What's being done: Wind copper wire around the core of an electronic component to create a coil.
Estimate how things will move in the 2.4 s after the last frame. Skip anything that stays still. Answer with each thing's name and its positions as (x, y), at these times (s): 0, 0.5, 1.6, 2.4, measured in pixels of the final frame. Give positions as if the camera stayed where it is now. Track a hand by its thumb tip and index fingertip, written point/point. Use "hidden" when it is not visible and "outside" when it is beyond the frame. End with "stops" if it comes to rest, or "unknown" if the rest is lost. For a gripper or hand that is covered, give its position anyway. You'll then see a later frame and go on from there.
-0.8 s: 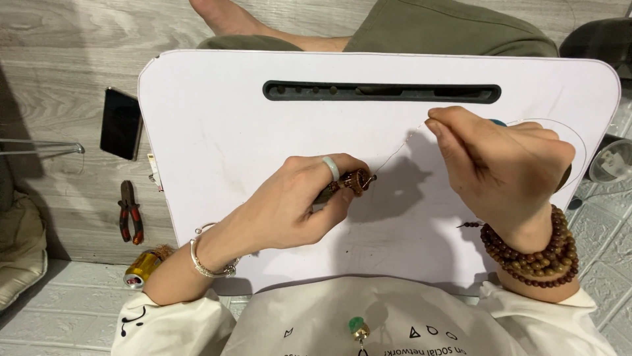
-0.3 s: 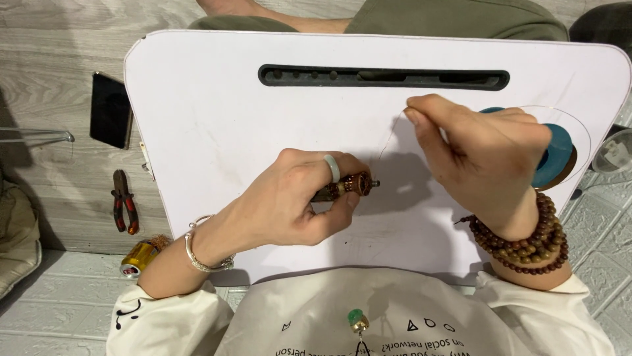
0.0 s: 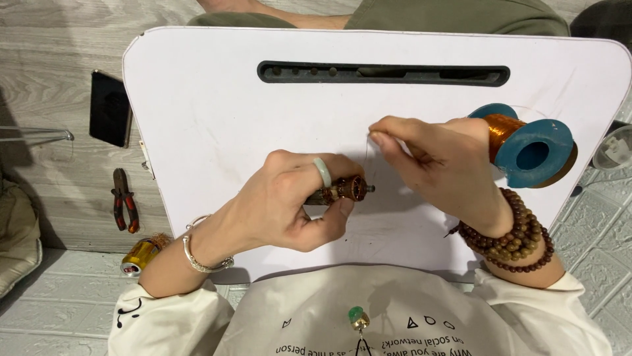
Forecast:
small copper-wound motor rotor: (343, 190) (339, 179) (334, 160) (340, 148)
thin copper wire strand: (367, 146) (371, 155) (358, 164) (351, 163)
left hand: (342, 196)/(356, 179) (336, 179)/(355, 163) (336, 163)/(351, 143) (341, 158)/(350, 112)
right hand: (377, 137)/(377, 132) (388, 163)/(377, 148) (371, 172)/(366, 168) (366, 167)/(356, 164)

